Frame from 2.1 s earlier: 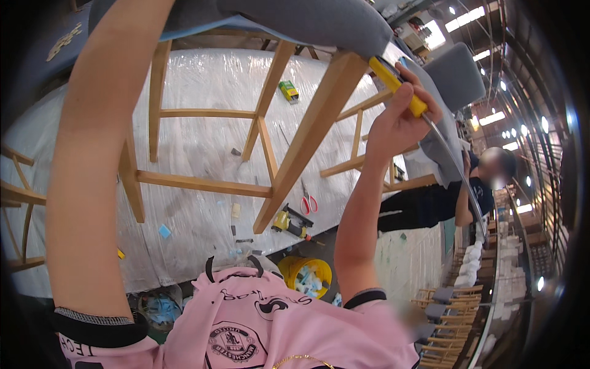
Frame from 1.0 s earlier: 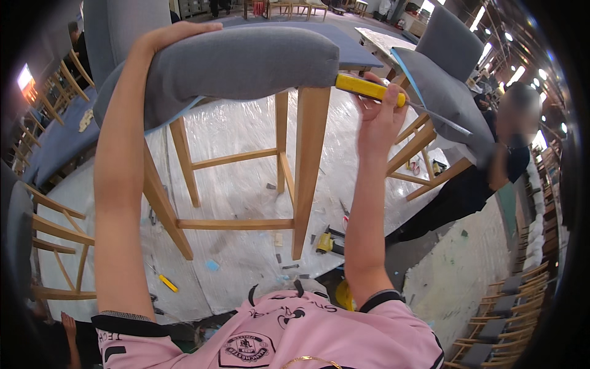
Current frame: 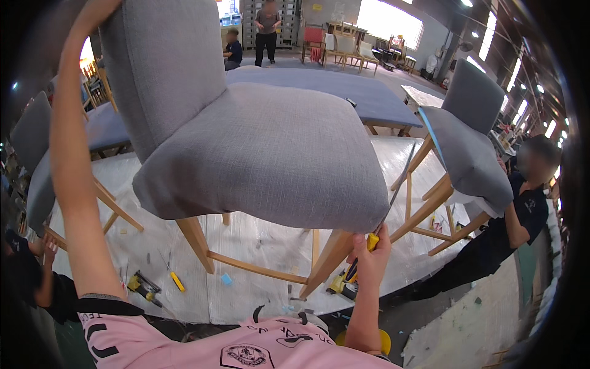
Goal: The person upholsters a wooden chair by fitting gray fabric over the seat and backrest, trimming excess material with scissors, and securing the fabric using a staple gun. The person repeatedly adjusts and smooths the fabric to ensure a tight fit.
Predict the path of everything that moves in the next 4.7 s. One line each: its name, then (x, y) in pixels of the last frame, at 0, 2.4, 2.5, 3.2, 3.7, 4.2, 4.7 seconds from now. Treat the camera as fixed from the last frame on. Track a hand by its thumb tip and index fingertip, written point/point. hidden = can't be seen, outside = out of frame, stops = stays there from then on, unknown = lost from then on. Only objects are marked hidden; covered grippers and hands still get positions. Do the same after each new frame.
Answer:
wooden chair with gray upholstery: (254, 161) (278, 257) (365, 292) (263, 177) (243, 142) (243, 103) (241, 113)
long yellow-handled screwdriver: (376, 235) (429, 292) (427, 289) (391, 284) (365, 257) (347, 266) (340, 240)
right hand: (354, 233)/(364, 223) (443, 289)/(433, 263) (439, 286)/(431, 263) (388, 276)/(387, 270) (367, 241)/(368, 232) (337, 258)/(339, 252) (330, 234)/(331, 226)

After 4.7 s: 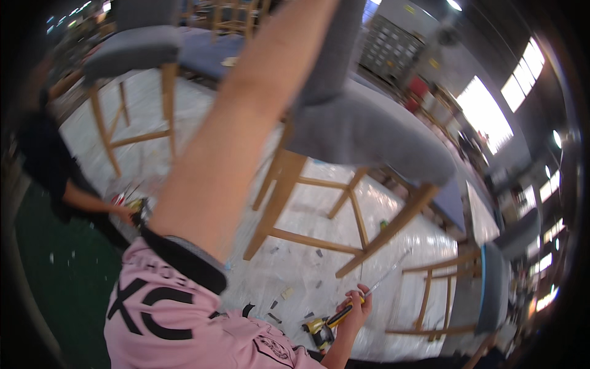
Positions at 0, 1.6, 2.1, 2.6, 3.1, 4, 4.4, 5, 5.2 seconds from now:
wooden chair with gray upholstery: (355, 138) hidden hidden (401, 224) (358, 214) (373, 198) (371, 197) (361, 204) (368, 221)
long yellow-handled screwdriver: (358, 303) (353, 338) (345, 338) (348, 328) (324, 324) (282, 309) stops
right hand: (355, 292)/(359, 286) (355, 331)/(358, 325) (346, 332)/(348, 327) (347, 322)/(349, 317) (319, 318)/(321, 314) (308, 266)/(336, 249) (346, 234)/(371, 215) (291, 317)/(291, 311) (330, 337)/(331, 333)

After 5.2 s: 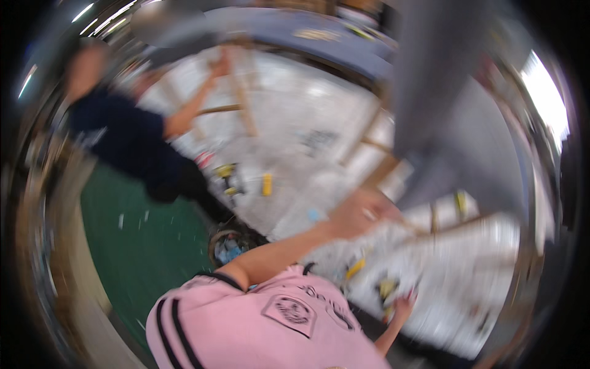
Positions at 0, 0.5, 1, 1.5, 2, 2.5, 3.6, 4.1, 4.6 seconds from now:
wooden chair with gray upholstery: (447, 157) (441, 136) (441, 136) (441, 136) (441, 136) (441, 136) (437, 124) (419, 134) (436, 144)
red and white scissors: (412, 293) (412, 293) (412, 293) (413, 284) (397, 286) (387, 271) (383, 271) (378, 257) (368, 226)
left hand: (384, 216)/(384, 214) (327, 263)/(327, 260) (327, 235)/(325, 233) (265, 259)/(262, 256) (313, 245)/(313, 243) (369, 247)/(372, 247) (368, 168)/(368, 161) (364, 157)/(356, 155) (381, 172)/(368, 175)
right hand: (398, 297)/(399, 294) (354, 336)/(353, 338) (371, 301)/(370, 300) (404, 288)/(411, 290) (394, 284)/(400, 289) (375, 267)/(378, 262) (372, 264)/(377, 260) (359, 254)/(377, 243) (351, 233)/(363, 202)

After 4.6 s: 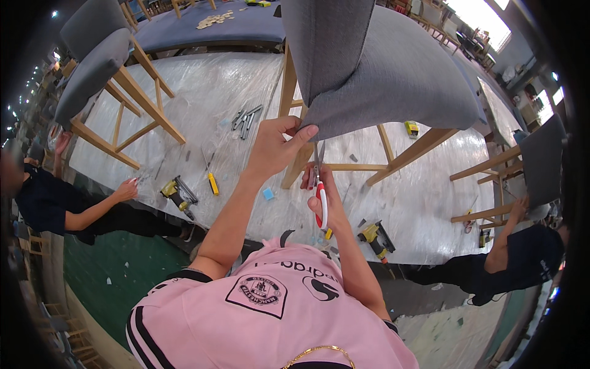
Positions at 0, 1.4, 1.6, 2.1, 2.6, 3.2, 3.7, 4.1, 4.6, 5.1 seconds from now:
wooden chair with gray upholstery: (369, 83) (378, 85) (380, 87) (378, 70) (370, 66) (365, 69) (365, 69) (365, 69) (370, 61) (391, 72)
red and white scissors: (320, 189) (349, 170) (350, 170) (367, 177) (350, 159) (337, 223) (371, 317) (331, 304) (338, 301) (321, 236)
left hand: (314, 130)/(303, 137) (333, 130)/(331, 136) (337, 125)/(335, 135) (341, 159)/(340, 138) (322, 130)/(323, 126) (320, 218)/(319, 219) (258, 240)/(256, 239) (235, 198)/(238, 195) (307, 78)/(383, 87) (346, 96)/(412, 103)
right hand: (305, 202)/(310, 165) (330, 170)/(348, 163) (330, 171)/(352, 169) (362, 173)/(371, 158) (344, 154)/(351, 143) (329, 220)/(330, 214) (375, 309)/(374, 315) (328, 302)/(331, 303) (335, 302)/(338, 301) (313, 237)/(326, 228)

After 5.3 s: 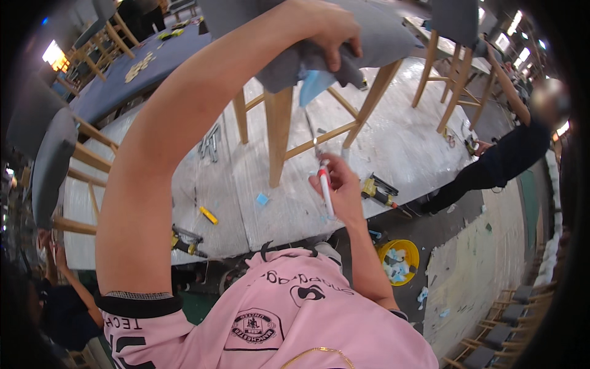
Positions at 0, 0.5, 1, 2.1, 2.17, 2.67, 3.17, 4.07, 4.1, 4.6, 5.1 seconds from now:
wooden chair with gray upholstery: (323, 46) (312, 52) (312, 51) (323, 31) (323, 29) (326, 40) (320, 36) (312, 56) (307, 55) (308, 53) (307, 49)
red and white scissors: (323, 173) (305, 118) (306, 104) (314, 115) (313, 120) (336, 236) (313, 195) (307, 193) stops
left hand: (327, 67)/(352, 54) (336, 58)/(338, 53) (340, 54)/(343, 48) (330, 52)/(328, 43) (334, 55)/(331, 46) (299, 104)/(303, 112) (281, 114)/(278, 124) (311, 108)/(303, 127) (312, 108)/(304, 127) (294, 100)/(298, 96) (303, 66)/(328, 75)
right hand: (308, 179)/(318, 161) (294, 126)/(311, 115) (300, 110)/(316, 106) (284, 104)/(291, 105) (286, 117)/(291, 115) (324, 229)/(323, 232) (304, 198)/(311, 198) (312, 17)/(309, 7) (308, 23)/(304, 13) (305, 44)/(301, 23) (315, 58)/(307, 26)

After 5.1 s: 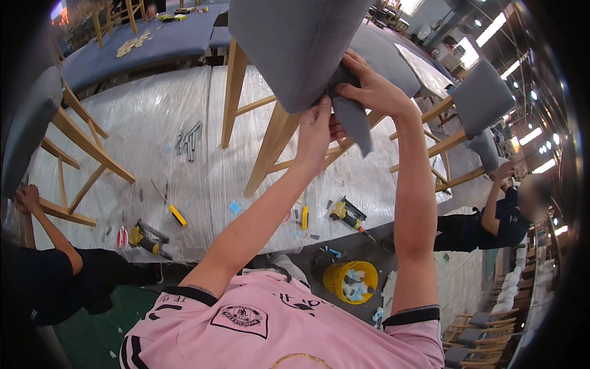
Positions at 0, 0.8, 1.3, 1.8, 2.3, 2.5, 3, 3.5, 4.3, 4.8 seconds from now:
wooden chair with gray upholstery: (327, 74) (338, 68) (334, 65) (329, 68) (337, 70) (332, 70) (340, 70) (328, 77) (321, 68) (324, 63)
left hand: (328, 94)/(344, 107) (332, 106)/(343, 98) (342, 121)/(331, 144) (317, 127)/(303, 148) (316, 146)/(304, 142) (316, 132)/(301, 137) (310, 133)/(301, 132) (308, 131)/(294, 138) (300, 135)/(292, 135) (252, 124)/(238, 112)
right hand: (339, 88)/(337, 53) (323, 86)/(322, 52) (320, 97)/(329, 52) (325, 54)/(320, 42) (325, 43)/(322, 36) (321, 44)/(318, 36) (366, 42)/(366, 43) (333, 56)/(334, 44) (352, 41)/(357, 37) (343, 39)/(341, 29)

